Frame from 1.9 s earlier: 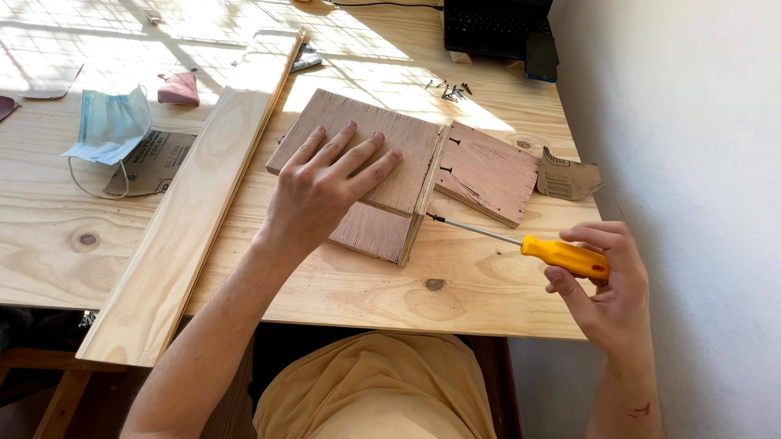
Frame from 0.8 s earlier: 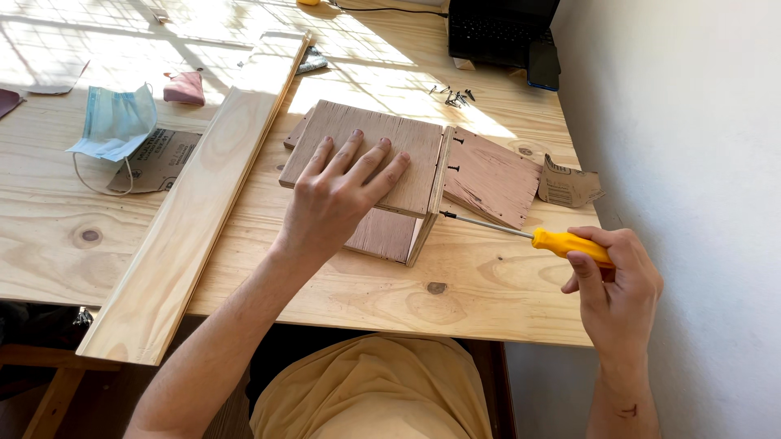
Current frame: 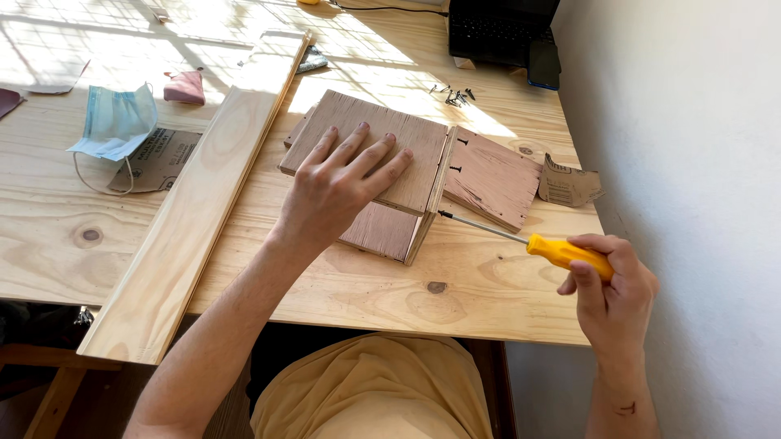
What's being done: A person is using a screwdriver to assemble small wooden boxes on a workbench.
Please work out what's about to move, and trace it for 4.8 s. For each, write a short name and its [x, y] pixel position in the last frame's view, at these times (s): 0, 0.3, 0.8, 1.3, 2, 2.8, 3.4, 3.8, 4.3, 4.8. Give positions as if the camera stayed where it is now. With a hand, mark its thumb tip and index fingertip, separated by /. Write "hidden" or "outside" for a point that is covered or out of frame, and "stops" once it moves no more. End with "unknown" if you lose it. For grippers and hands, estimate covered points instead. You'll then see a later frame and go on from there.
yellow-handled screwdriver: [539, 246] [538, 245] [539, 245] [536, 246] [529, 255] [532, 243] [530, 249] [529, 249] [564, 207] [544, 208]
left hand: [366, 168]/[405, 152] [366, 167]/[404, 151] [364, 168]/[404, 153] [367, 166]/[405, 152] [369, 165]/[408, 153] [372, 166]/[407, 150] [385, 168]/[420, 151] [396, 170]/[422, 150] [390, 164]/[425, 152] [389, 161]/[422, 151]
right hand: [571, 259]/[579, 243] [573, 259]/[576, 243] [568, 262]/[570, 242] [556, 265]/[573, 240] [534, 268]/[537, 246] [536, 256]/[544, 239] [525, 257]/[537, 242] [529, 257]/[535, 237] [556, 226]/[562, 213] [545, 220]/[554, 207]

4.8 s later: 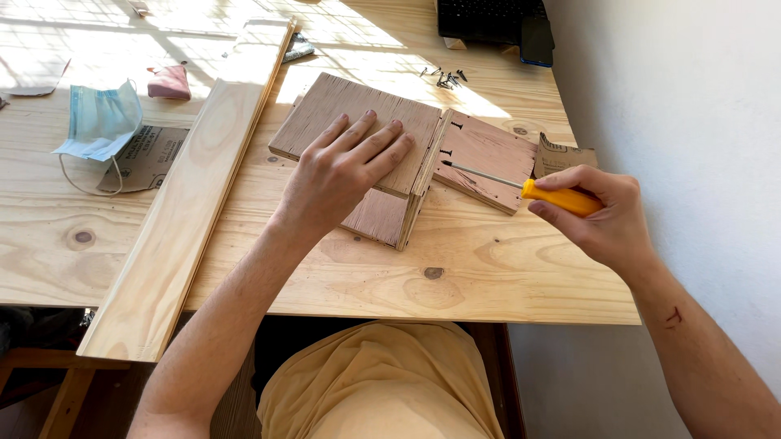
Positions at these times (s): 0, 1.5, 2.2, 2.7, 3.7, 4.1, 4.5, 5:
yellow-handled screwdriver: [533, 190] [540, 179] [537, 185] [536, 186] [530, 195] [530, 200] [516, 214] [521, 196]
left hand: [373, 150]/[405, 138] [353, 116]/[321, 110] [354, 117]/[325, 104] [356, 119]/[325, 97] [352, 111]/[325, 86] [327, 155]/[257, 110] [370, 151]/[310, 160] [364, 149]/[310, 157]
right hand: [534, 203]/[543, 189] [539, 185]/[548, 166] [545, 184]/[547, 182] [536, 197]/[549, 190] [527, 205]/[541, 204] [530, 216]/[538, 197] [515, 225]/[520, 214] [522, 197]/[527, 183]

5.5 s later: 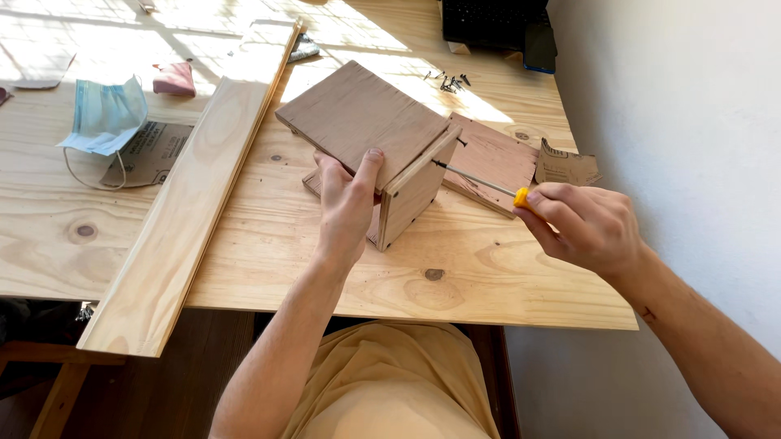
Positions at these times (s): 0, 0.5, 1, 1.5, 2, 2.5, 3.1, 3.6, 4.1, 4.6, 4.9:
left hand: [374, 156]/[322, 157] [362, 170]/[284, 131] [373, 166]/[408, 131] [359, 169]/[411, 133] [366, 164]/[410, 136] [383, 159]/[412, 138] [378, 162]/[414, 141] [384, 163]/[413, 145] [360, 169]/[409, 141] stops
right hand: [524, 203]/[532, 193] [525, 222]/[533, 199] [520, 217]/[528, 206] [521, 205]/[525, 201] [521, 202]/[532, 201] [523, 205]/[538, 203] [525, 201]/[536, 198] [522, 200]/[539, 198] stops

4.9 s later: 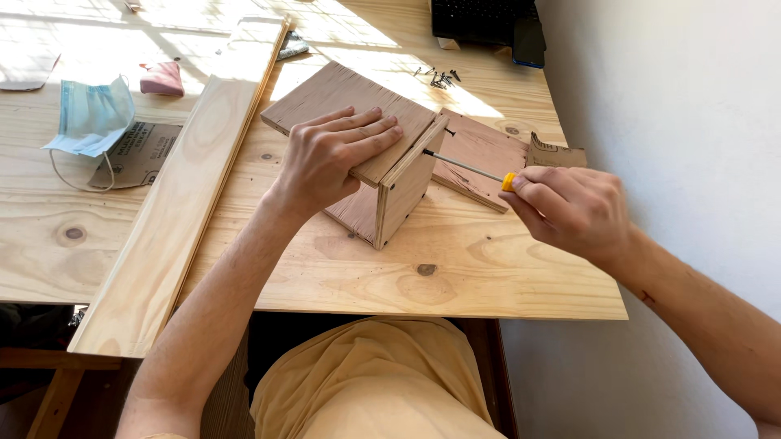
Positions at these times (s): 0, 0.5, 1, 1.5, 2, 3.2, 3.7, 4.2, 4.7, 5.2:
yellow-handled screwdriver: [511, 183] [509, 180] [509, 180] [510, 179] [516, 179] [534, 170] [535, 167] [531, 168] [532, 166] [516, 145]
partly assembled plywood box: [361, 151] [358, 150] [360, 150] [360, 151] [362, 149] [363, 149] [362, 149] [362, 149] [360, 151] [345, 155]
left hand: [350, 160]/[401, 130] [354, 152]/[402, 130] [351, 156]/[401, 132] [354, 155]/[401, 131] [351, 161]/[403, 132] [346, 161]/[403, 134] [347, 160]/[403, 132] [347, 159]/[403, 133] [345, 161]/[402, 133] [335, 174]/[386, 136]
right hand: [510, 184]/[517, 178] [507, 184]/[517, 180] [506, 184]/[518, 182] [503, 182]/[510, 171] [513, 188]/[517, 169] [529, 188]/[540, 164] [540, 173]/[546, 158] [542, 175]/[544, 160] [546, 175]/[557, 162] [539, 149]/[545, 136]

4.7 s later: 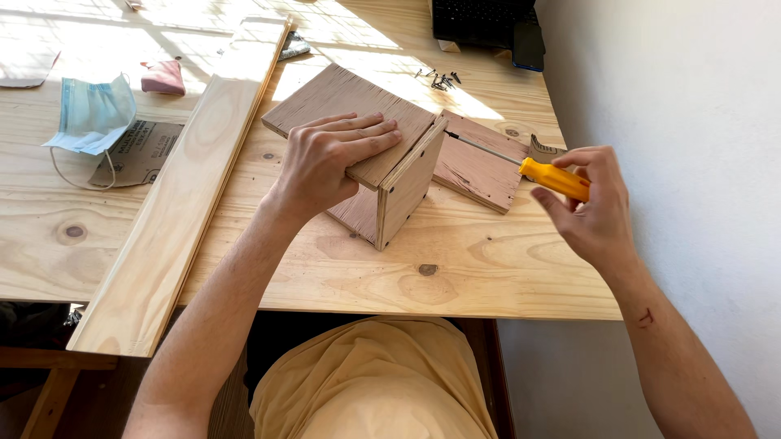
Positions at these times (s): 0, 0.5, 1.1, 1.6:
yellow-handled screwdriver: [531, 169] [515, 148] [492, 135] [491, 135]
partly assembled plywood box: [361, 154] [347, 157] [330, 158] [329, 159]
left hand: [347, 163]/[403, 136] [336, 176]/[387, 139] [331, 181]/[368, 134] [327, 182]/[367, 134]
right hand: [545, 178]/[555, 166] [538, 153]/[544, 140] [524, 128]/[523, 118] [519, 130]/[525, 117]

